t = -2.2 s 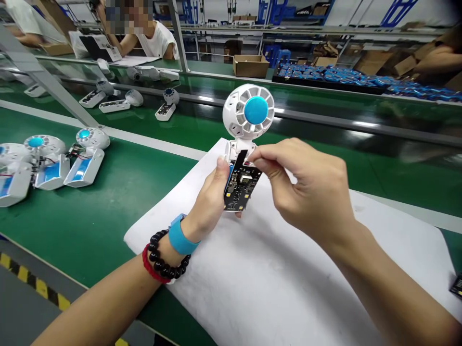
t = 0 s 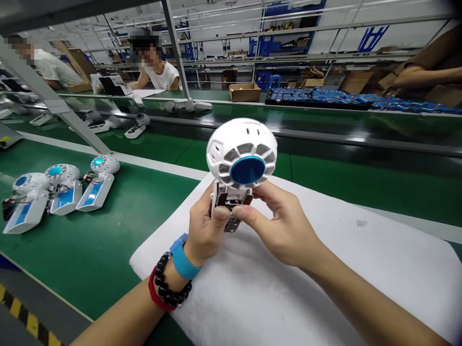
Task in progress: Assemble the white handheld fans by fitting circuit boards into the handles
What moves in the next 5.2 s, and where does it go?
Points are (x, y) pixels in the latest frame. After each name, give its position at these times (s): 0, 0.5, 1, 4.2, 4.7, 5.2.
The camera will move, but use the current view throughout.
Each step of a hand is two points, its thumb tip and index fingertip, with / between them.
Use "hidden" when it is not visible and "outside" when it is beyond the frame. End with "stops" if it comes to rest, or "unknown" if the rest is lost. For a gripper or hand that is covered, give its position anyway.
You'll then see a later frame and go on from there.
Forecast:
white handheld fan with circuit board: (239, 173) (256, 173) (232, 210) (211, 143) stops
white handheld fan with circuit board: (98, 182) (98, 182) (98, 182) hidden (232, 181) (236, 182)
left hand: (223, 203)/(242, 191) (268, 217)/(259, 206) (243, 187)/(242, 194) unknown
right hand: (230, 206)/(231, 194) (253, 171)/(252, 176) (233, 188)/(224, 195) unknown

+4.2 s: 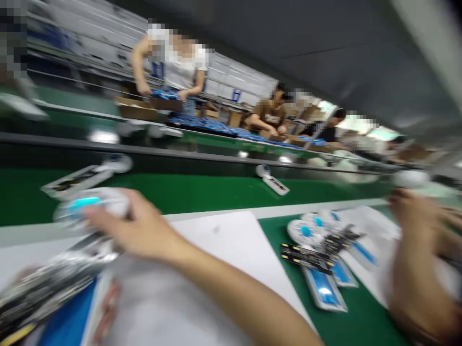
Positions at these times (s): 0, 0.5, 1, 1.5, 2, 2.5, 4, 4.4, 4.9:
white handheld fan with circuit board: hidden outside outside hidden hidden (117, 204) (138, 189) stops
white handheld fan with circuit board: hidden hidden hidden hidden hidden hidden hidden outside (93, 304)

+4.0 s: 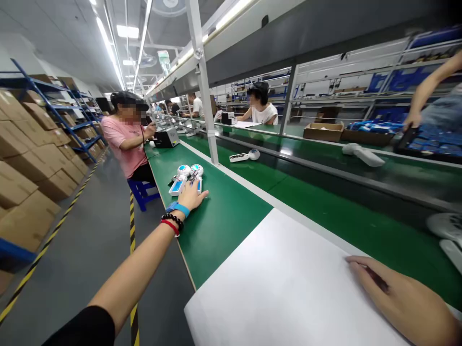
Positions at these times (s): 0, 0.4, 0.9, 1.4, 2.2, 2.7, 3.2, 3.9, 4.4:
white handheld fan with circuit board: (196, 177) (266, 199) hidden (426, 272) (425, 264) hidden hidden outside outside
left hand: (207, 187)/(203, 178) (240, 207)/(241, 200) (407, 268)/(386, 278) (357, 244)/(363, 277) (370, 263)/(362, 261) (376, 281)/(392, 306) (363, 277)/(368, 259) (366, 277)/(372, 248) (384, 295)/(378, 254)
right hand: (348, 267)/(343, 263) (341, 246)/(330, 237) outside (410, 254)/(395, 260) (373, 278)/(374, 279) (373, 314)/(352, 259) (366, 289)/(348, 266) (366, 279)/(388, 254) (375, 305)/(351, 275)

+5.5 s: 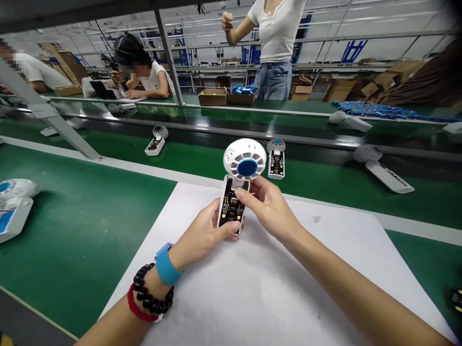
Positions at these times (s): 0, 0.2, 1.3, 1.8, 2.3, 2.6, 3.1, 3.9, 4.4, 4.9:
white handheld fan with circuit board: (238, 185) (241, 193) (201, 201) (230, 178) (261, 152) stops
white handheld fan with circuit board: (14, 207) (14, 207) (14, 207) (14, 207) outside (133, 201) (245, 219) (223, 189) stops
left hand: (247, 222)/(239, 209) (252, 228)/(241, 218) (196, 179)/(198, 181) (65, 199)/(52, 191) (26, 213)/(15, 210) (143, 219)/(154, 211) (226, 182)/(229, 191) (213, 183)/(228, 199) (216, 183)/(230, 200) (209, 225)/(226, 198)
right hand: (232, 190)/(232, 186) (225, 190)/(231, 193) (197, 216)/(200, 201) unknown

